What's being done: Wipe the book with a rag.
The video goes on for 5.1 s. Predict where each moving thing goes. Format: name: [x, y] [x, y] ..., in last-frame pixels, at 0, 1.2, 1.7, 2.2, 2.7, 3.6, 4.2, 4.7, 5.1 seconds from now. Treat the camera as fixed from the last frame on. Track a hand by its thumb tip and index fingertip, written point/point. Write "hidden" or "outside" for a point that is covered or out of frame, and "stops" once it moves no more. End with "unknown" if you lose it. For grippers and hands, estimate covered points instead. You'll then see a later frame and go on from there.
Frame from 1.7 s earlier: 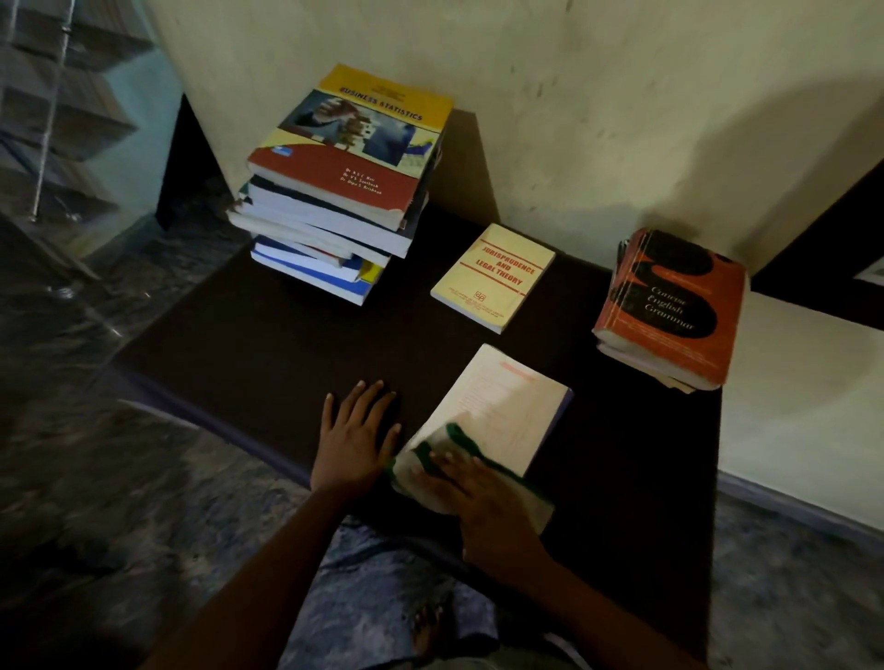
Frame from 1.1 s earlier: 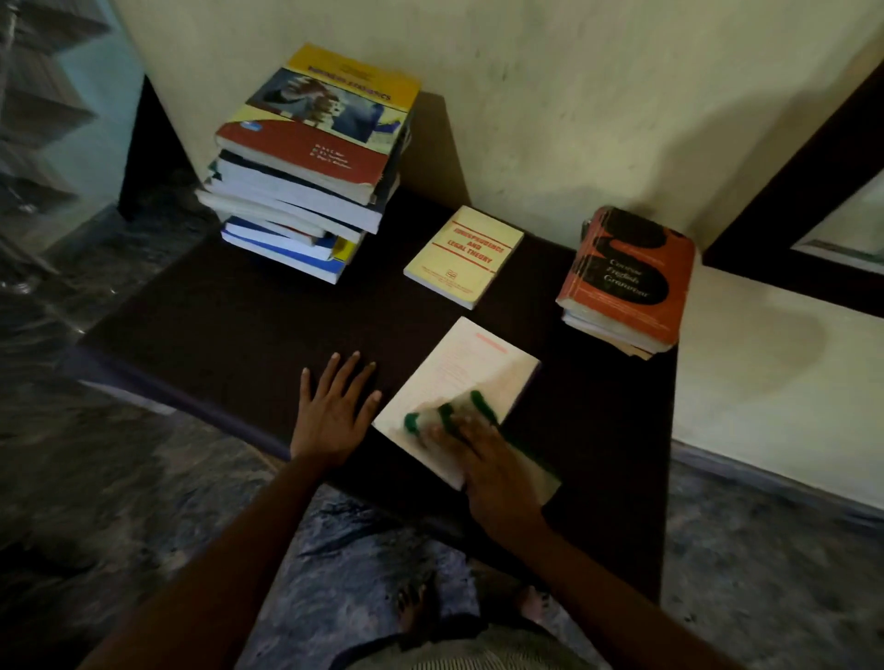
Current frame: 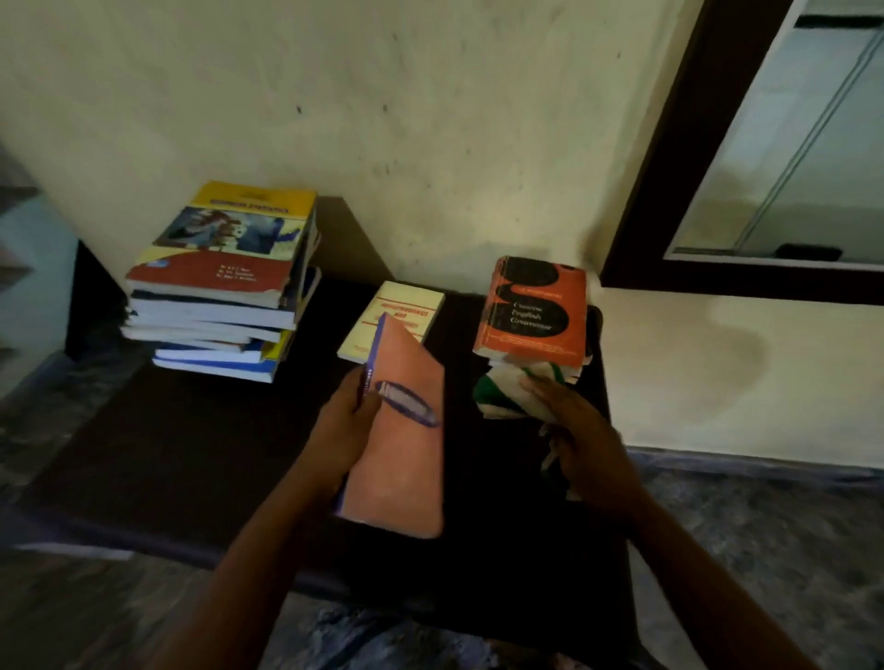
green and white striped rag: [522, 395] [504, 316] [460, 417] [412, 375] [394, 467] [416, 505] [468, 443] [476, 410] [426, 373]
pink Administrative Law book: [396, 428] [528, 311] stops
pale yellow Jurisprudence and Legal Theory book: [396, 318] [392, 326] [404, 437] [403, 436] [403, 436] [403, 436] [406, 435] [368, 445] [368, 451]
left hand: [384, 377]/[387, 351] [423, 372]/[394, 340] [426, 517]/[410, 466] [333, 475]/[318, 458] [322, 473]/[317, 459] [327, 479]/[317, 457] [371, 443]/[360, 431] [388, 500]/[399, 465] [289, 474]/[267, 442]
right hand: [554, 419]/[534, 362] [529, 341]/[503, 297] [484, 429]/[446, 400] [422, 383]/[406, 349] [373, 498]/[353, 460] [410, 526]/[382, 502] [488, 456]/[464, 421] [492, 427]/[477, 392] [447, 390]/[423, 353]

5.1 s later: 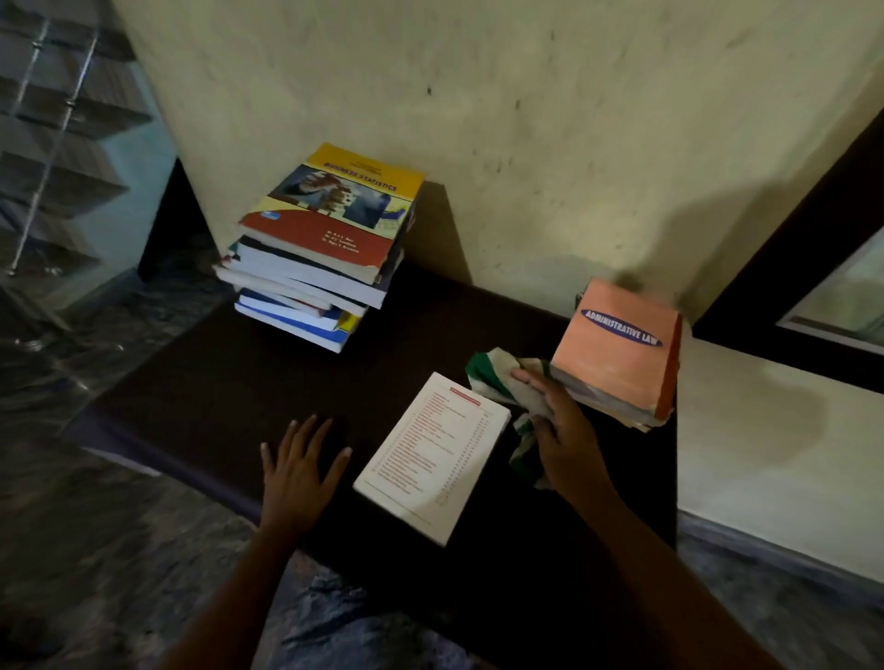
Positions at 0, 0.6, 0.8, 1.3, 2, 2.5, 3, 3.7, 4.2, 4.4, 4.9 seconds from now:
green and white striped rag: [511, 390] [414, 450] [406, 510] [477, 442] [292, 452] [302, 455] [302, 455] [302, 455] [302, 455] [302, 455] hidden
pink Administrative Law book: [617, 347] [617, 347] [617, 347] [617, 347] [617, 347] [617, 347] [617, 347] [617, 347] [640, 343] [677, 328] outside
pale yellow Jurisprudence and Legal Theory book: [432, 455] [432, 455] [432, 455] [432, 455] [432, 455] [437, 457] [452, 446] [487, 415] [499, 413] [559, 396] [883, 425]
left hand: [348, 453]/[328, 414] [339, 453]/[328, 426] [337, 453]/[327, 427] [338, 452]/[327, 424] [224, 586]/[225, 559] [383, 496]/[380, 471] [390, 459]/[397, 437] [491, 393]/[496, 392] [505, 392]/[507, 392] [550, 375]/[556, 372] [854, 392]/[851, 355]
right hand: [531, 413]/[515, 369] [401, 481]/[382, 442] [387, 561]/[360, 515] [465, 476]/[450, 438] [298, 459]/[289, 410] [441, 469]/[488, 463] [465, 453]/[476, 439] [567, 369]/[585, 335] [616, 377]/[626, 327] [735, 338]/[742, 296] outside

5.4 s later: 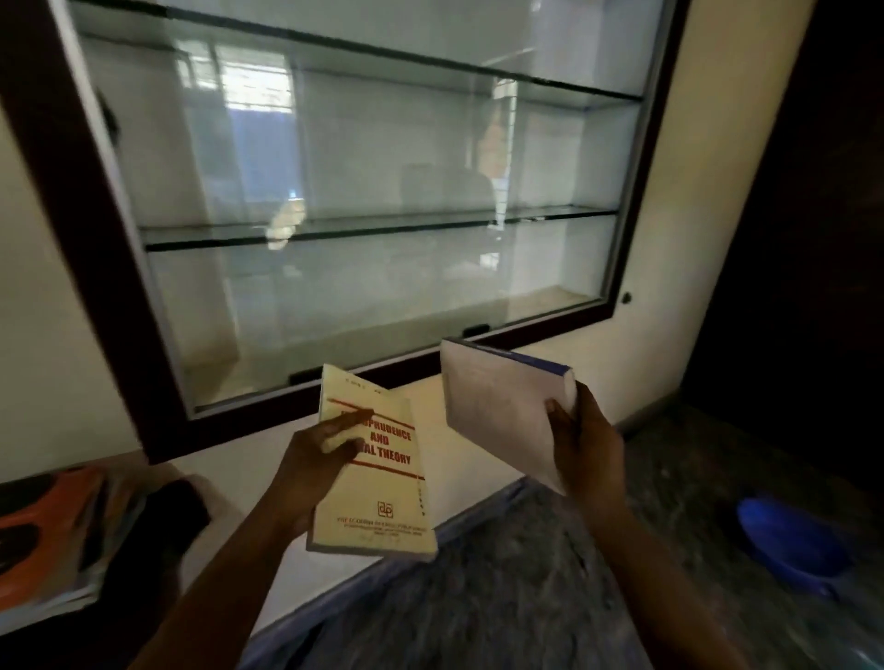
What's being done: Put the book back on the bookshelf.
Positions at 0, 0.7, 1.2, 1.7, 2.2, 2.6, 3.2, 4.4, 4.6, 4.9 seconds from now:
pink Administrative Law book: [507, 412] [591, 370] [611, 336] [613, 285] [633, 173] [588, 169] [587, 174] [601, 171] stops
pale yellow Jurisprudence and Legal Theory book: [373, 467] [566, 376] [602, 331] [615, 266] [607, 183] [595, 150] [586, 157] [593, 170] stops
left hand: [367, 435]/[366, 400] [561, 360]/[559, 371] [593, 326]/[590, 337] [589, 272]/[580, 254] [590, 181]/[584, 164] [585, 155]/[577, 137] [578, 164]/[569, 149] [578, 201]/[569, 189] stops
right hand: [548, 397]/[555, 377] [628, 384]/[627, 375] [658, 329]/[639, 340] [634, 285]/[636, 274] [638, 185]/[653, 170] [595, 179]/[605, 166] [590, 187]/[598, 180] [586, 194]/[590, 190] [589, 193]/[594, 194] [589, 203]/[593, 200]

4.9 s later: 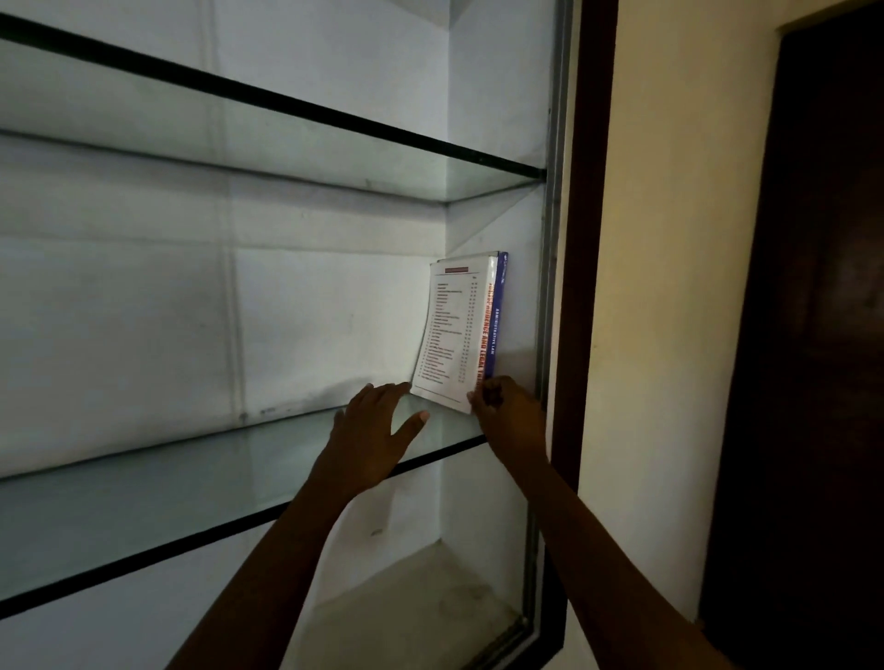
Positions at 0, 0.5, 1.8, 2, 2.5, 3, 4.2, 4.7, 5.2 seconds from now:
pale yellow Jurisprudence and Legal Theory book: [456, 332] [478, 309] stops
left hand: [422, 410]/[406, 376] outside unknown
right hand: [465, 403]/[477, 390] outside/[439, 668] unknown

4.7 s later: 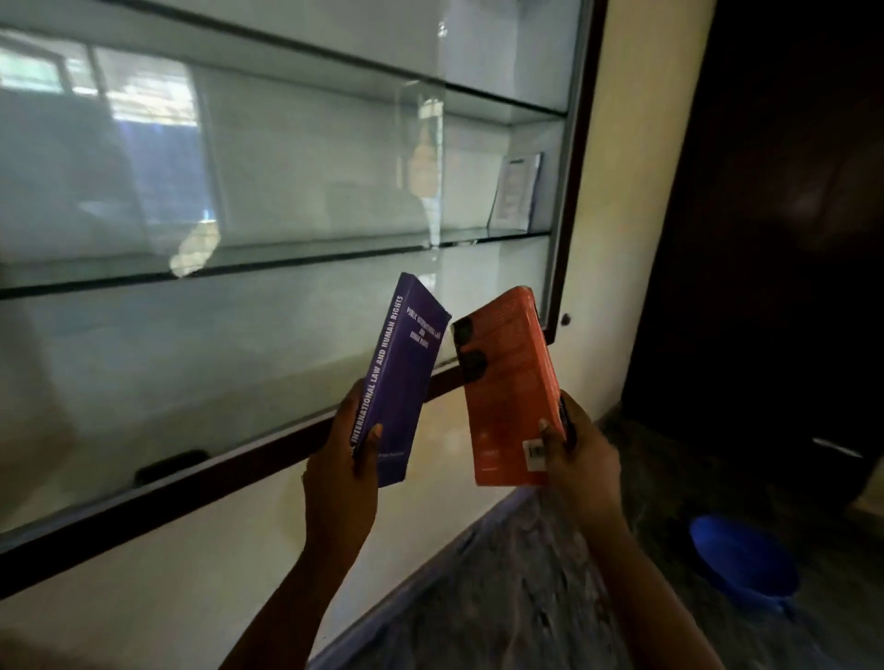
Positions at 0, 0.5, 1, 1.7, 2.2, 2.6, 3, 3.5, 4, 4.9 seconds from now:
orange and black Concise English Grammar book: [508, 390] [558, 249] [543, 170] [530, 186] [530, 186] [529, 186] [535, 182] [555, 176] stops
purple International Law and Human Rights book: [403, 377] [512, 218] [527, 159] [514, 179] [510, 179] [515, 177] [510, 178] [516, 193] [519, 192] [543, 184]
left hand: [382, 425]/[356, 376] [499, 240]/[483, 213] [517, 176]/[501, 154] [504, 193]/[492, 175] [506, 195]/[492, 177] [511, 193]/[497, 176] [507, 194]/[492, 177] [524, 216]/[507, 200] [514, 214]/[501, 202] [525, 226]/[522, 210]
right hand: [539, 412]/[548, 384] [574, 260]/[582, 250] [544, 185]/[549, 180] [521, 206]/[535, 193] [519, 203]/[531, 190] [521, 202]/[526, 198] [521, 192]/[526, 198] [519, 190]/[520, 184] [518, 207]/[532, 190] [523, 234]/[522, 220]

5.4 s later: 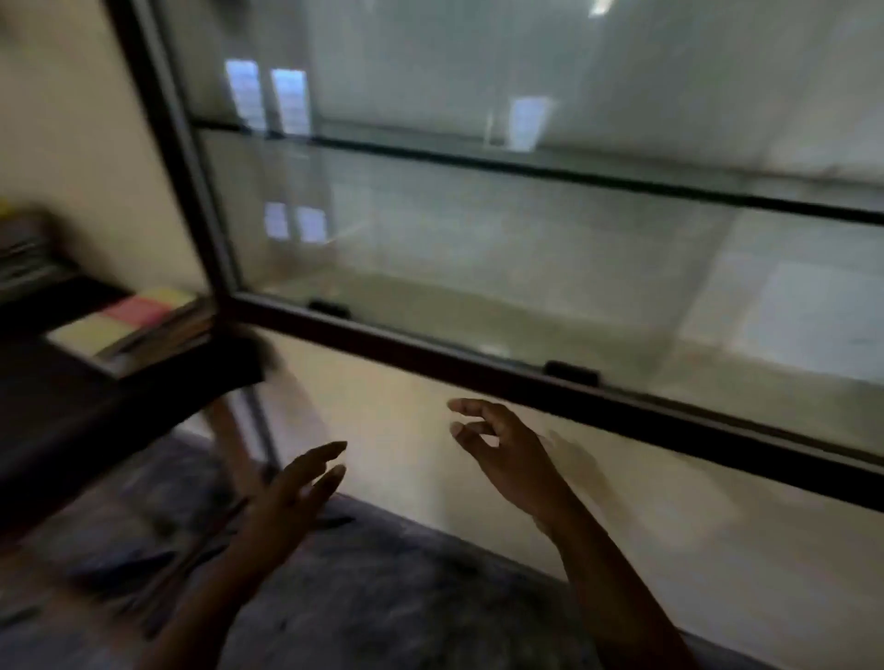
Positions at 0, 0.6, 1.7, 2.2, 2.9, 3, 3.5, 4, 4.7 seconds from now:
yellow and red Law of Criminal Procedure book: [124, 325] [124, 325] [119, 321] [102, 300] [80, 317] [73, 315] [139, 330] [453, 410] outside
black paperback with cover photo: hidden hidden [124, 275] [124, 311] [49, 308] [41, 305] [50, 277] [318, 292] outside
left hand: [362, 476]/[365, 449] outside [57, 326]/[77, 326] [106, 328]/[114, 341] [41, 328]/[62, 324] [31, 326]/[48, 318] [16, 315]/[28, 291] [231, 344]/[245, 305] outside
right hand: [453, 422]/[446, 401] [109, 592]/[131, 570] [61, 364]/[71, 320] [47, 308]/[67, 279] [23, 326]/[63, 316] [20, 321]/[55, 311] [51, 340]/[94, 319] [277, 472]/[363, 456] outside

